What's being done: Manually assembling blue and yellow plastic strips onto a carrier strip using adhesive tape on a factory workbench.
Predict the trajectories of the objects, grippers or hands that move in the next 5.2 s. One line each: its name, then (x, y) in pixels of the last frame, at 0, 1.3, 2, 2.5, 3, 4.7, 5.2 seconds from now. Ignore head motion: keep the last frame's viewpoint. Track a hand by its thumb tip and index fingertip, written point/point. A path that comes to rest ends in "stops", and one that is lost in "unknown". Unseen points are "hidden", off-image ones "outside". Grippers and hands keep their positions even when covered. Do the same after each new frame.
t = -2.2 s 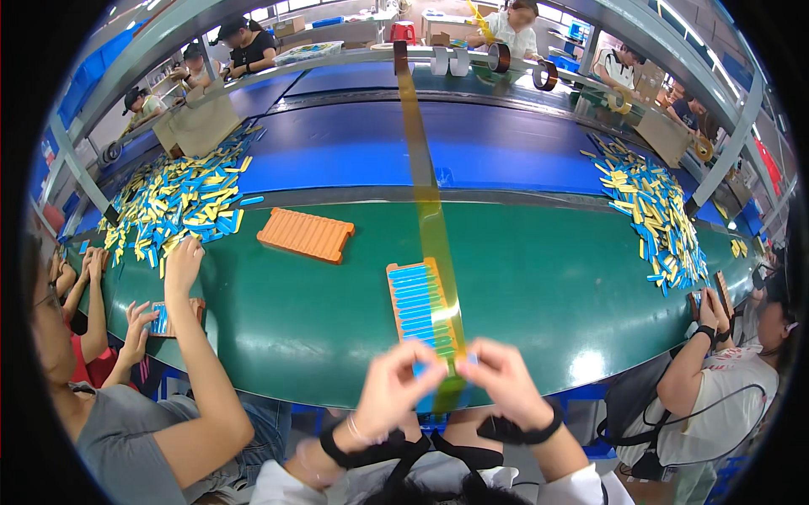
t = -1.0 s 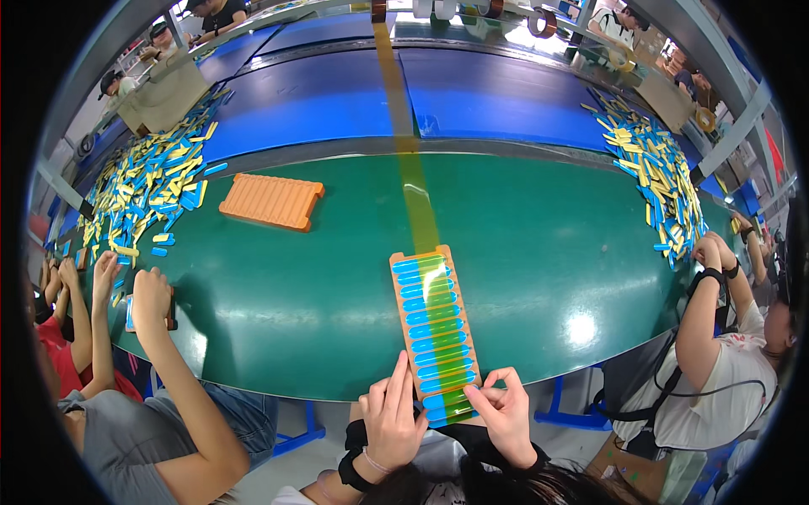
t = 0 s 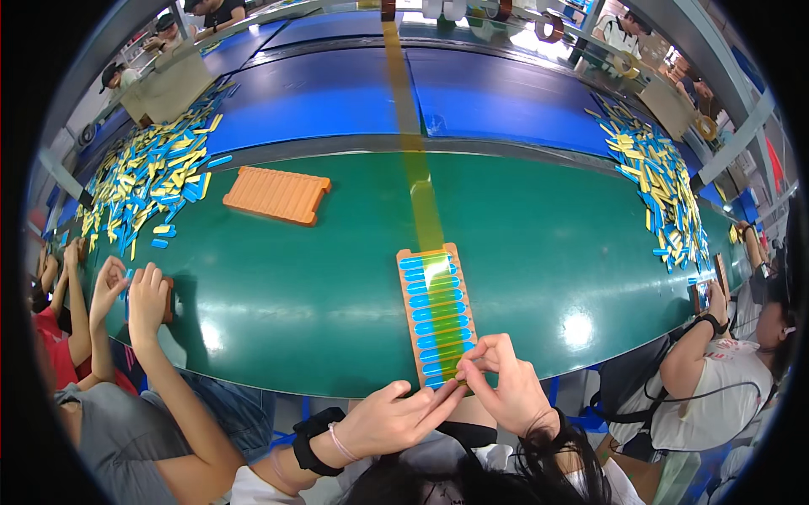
amber tape with blue plastic strips: (442, 306) (434, 275) (437, 283) (360, 269) (389, 276) (434, 284) (447, 293)
orange grooved tray: (436, 318) (436, 318) (436, 318) (440, 330) (608, 209) (629, 198) (629, 198)
left hand: (429, 408)/(457, 386) (417, 160)/(418, 170) (426, 181)/(424, 186) (272, 58)/(304, 53) (360, 86)/(386, 96) (417, 327)/(392, 301) (385, 340)/(369, 311)
right hand: (468, 368)/(481, 351) (452, 376)/(465, 359) (446, 224)/(450, 197) (417, 317)/(431, 244) (596, 210)/(593, 200) (487, 415)/(483, 411) (485, 425)/(481, 417)

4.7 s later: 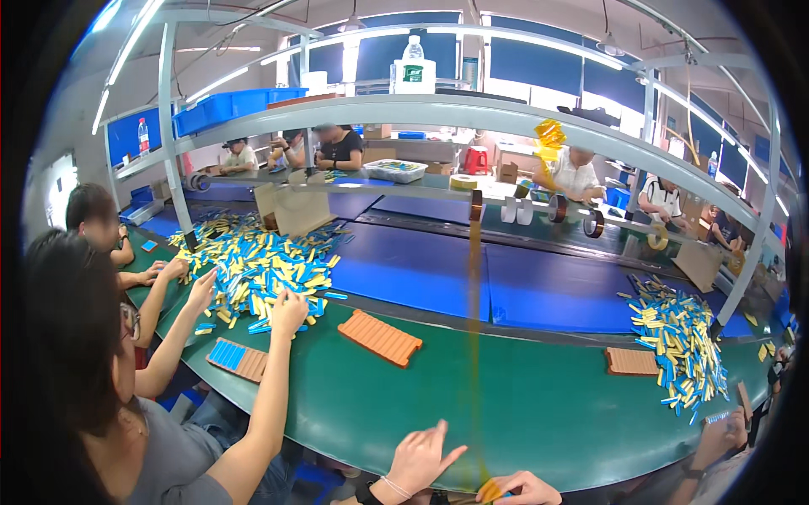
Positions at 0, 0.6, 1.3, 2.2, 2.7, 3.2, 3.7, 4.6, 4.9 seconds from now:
amber tape with blue plastic strips: (478, 417) (485, 423) (481, 435) (452, 436) (427, 438) (485, 437) (484, 437) (481, 450) (483, 449)
orange grooved tray: hidden (698, 429) (698, 429) (584, 422) (499, 428) (488, 434) (490, 434) (488, 445) (488, 445)
left hand: (458, 445)/(445, 426) (431, 454)/(425, 431) (437, 467)/(437, 453) outside outside/(399, 501) (458, 496)/(446, 471) (472, 500)/(453, 473) outside/(469, 497) outside
right hand: outside outside outside (568, 478)/(617, 437) (459, 494)/(515, 470) outside outside outside/(509, 504) outside/(513, 503)

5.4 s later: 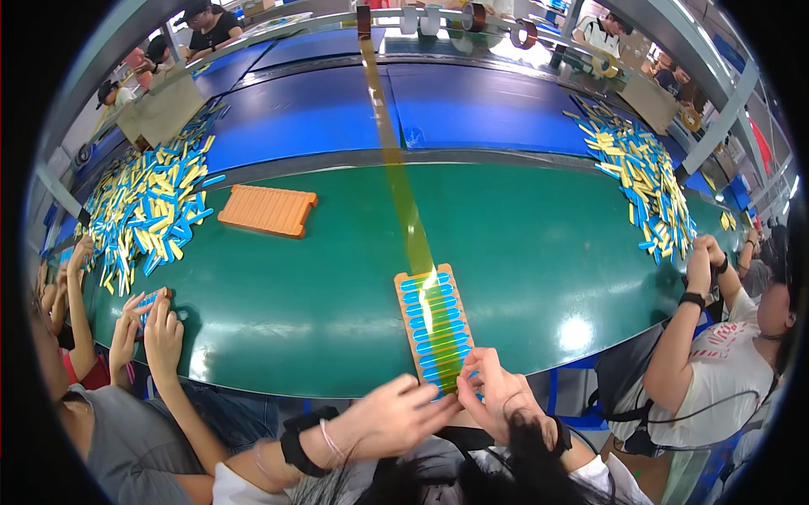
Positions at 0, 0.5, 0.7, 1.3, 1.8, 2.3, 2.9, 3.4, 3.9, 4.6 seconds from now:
amber tape with blue plastic strips: (435, 316) (428, 299) (424, 295) (385, 287) (362, 279) (377, 301) (411, 315) (432, 285) (437, 300) (437, 301)
orange grooved tray: (435, 331) (435, 331) (435, 331) (435, 331) (518, 241) (589, 206) stops
left hand: (426, 414)/(457, 401) (404, 172)/(415, 179) (412, 183)/(422, 189) (309, 91)/(348, 97) (269, 83)/(300, 82) (367, 152)/(386, 159) (400, 286)/(419, 287) (382, 328)/(360, 295) (351, 401)/(322, 378) (350, 402)/(324, 378)
right hand: (461, 385)/(472, 360) (453, 386)/(467, 367) (444, 341)/(458, 321) (455, 285)/(459, 246) (538, 278)/(509, 230) (490, 261)/(485, 218) (438, 390)/(430, 385) (460, 385)/(450, 377) (466, 391)/(458, 381) (467, 395)/(455, 383)

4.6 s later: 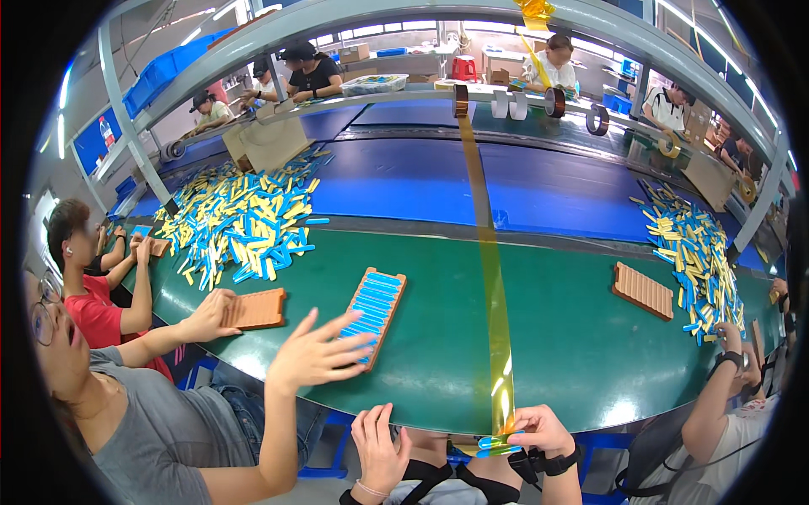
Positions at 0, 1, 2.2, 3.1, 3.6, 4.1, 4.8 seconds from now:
amber tape with blue plastic strips: (501, 360) (487, 361) (488, 363) (487, 360) (488, 359) (489, 358) (486, 348)
orange grooved tray: (372, 318) (444, 374) (486, 366) stops
left hand: (404, 432)/(389, 406) (429, 438)/(420, 414) (458, 432)/(470, 408) (458, 437)/(478, 428) (460, 438)/(483, 425) (448, 434)/(472, 409) (484, 237)/(460, 239)
right hand: (508, 441)/(501, 429) (499, 436)/(502, 428) (502, 429)/(519, 428) (500, 429)/(518, 425) (519, 423)/(535, 415) (497, 415)/(511, 394) (490, 409)/(502, 391)

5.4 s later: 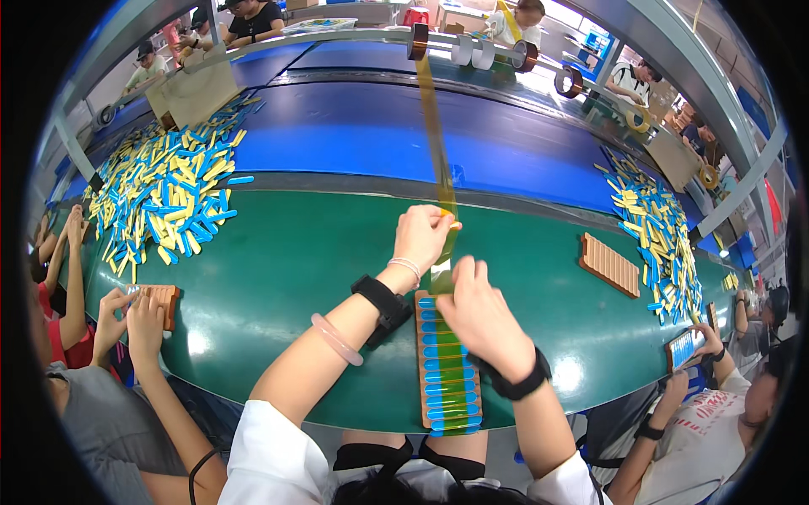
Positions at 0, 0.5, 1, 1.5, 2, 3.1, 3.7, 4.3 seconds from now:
amber tape with blue plastic strips: (445, 322) (454, 319) (489, 331) (454, 326) (419, 335) (402, 347) (457, 378) (450, 372)
orange grooved tray: (684, 348) (684, 348) (684, 348) (684, 348) (684, 348) (684, 348) (684, 348) (437, 381)
orange grooved tray: (447, 360) (447, 360) (437, 351) (274, 227) stops
left hand: (444, 217)/(442, 221) (444, 160)/(467, 173) (436, 367)/(468, 351) (304, 240)/(318, 204) (429, 315)/(437, 292) (391, 298)/(393, 310) (442, 449)/(434, 433) (431, 453)/(413, 419)
right hand: (441, 293)/(454, 274) (472, 311)/(466, 294) (514, 317)/(500, 302) (454, 320)/(449, 288) (577, 366)/(622, 323) (427, 317)/(420, 309) (468, 463)/(471, 461) (468, 447)/(481, 436)

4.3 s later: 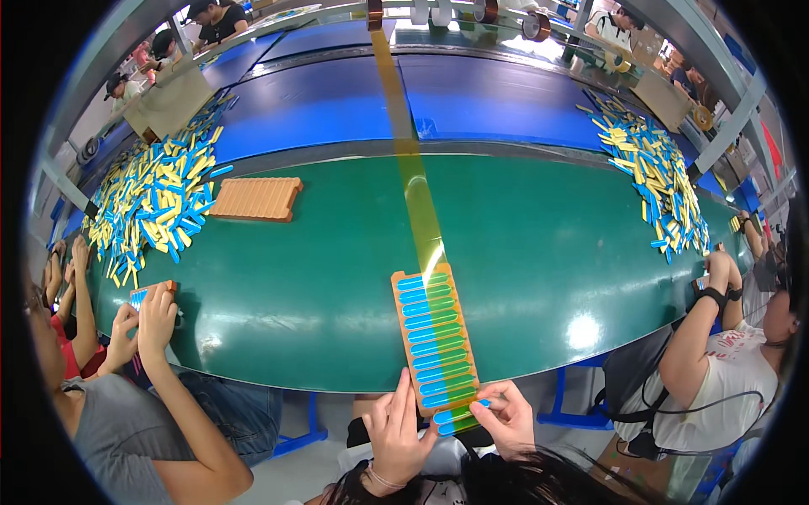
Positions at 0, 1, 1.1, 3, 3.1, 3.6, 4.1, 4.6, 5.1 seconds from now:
amber tape with blue plastic strips: (445, 326) (441, 320) (441, 320) (444, 316) (446, 315) (444, 316) (434, 297) (439, 299) (394, 276)
orange grooved tray: (435, 338) (442, 332) (442, 332) (442, 332) (442, 332) (442, 332) (442, 332) (442, 332) (462, 328)
left hand: (435, 416)/(410, 379) (424, 405)/(430, 379) (424, 406)/(435, 384) (403, 393)/(432, 356) (403, 393)/(421, 343) (384, 355)/(417, 304) (406, 169)/(409, 185) (418, 188)/(415, 194) (311, 79)/(344, 85)
right hand: (472, 407)/(485, 393) (470, 396)/(494, 387) (470, 397)/(495, 387) (479, 389)/(485, 370) (479, 389)/(484, 373) (475, 389)/(480, 373) (461, 384)/(468, 363) (436, 274)/(442, 249) (457, 296)/(455, 246)

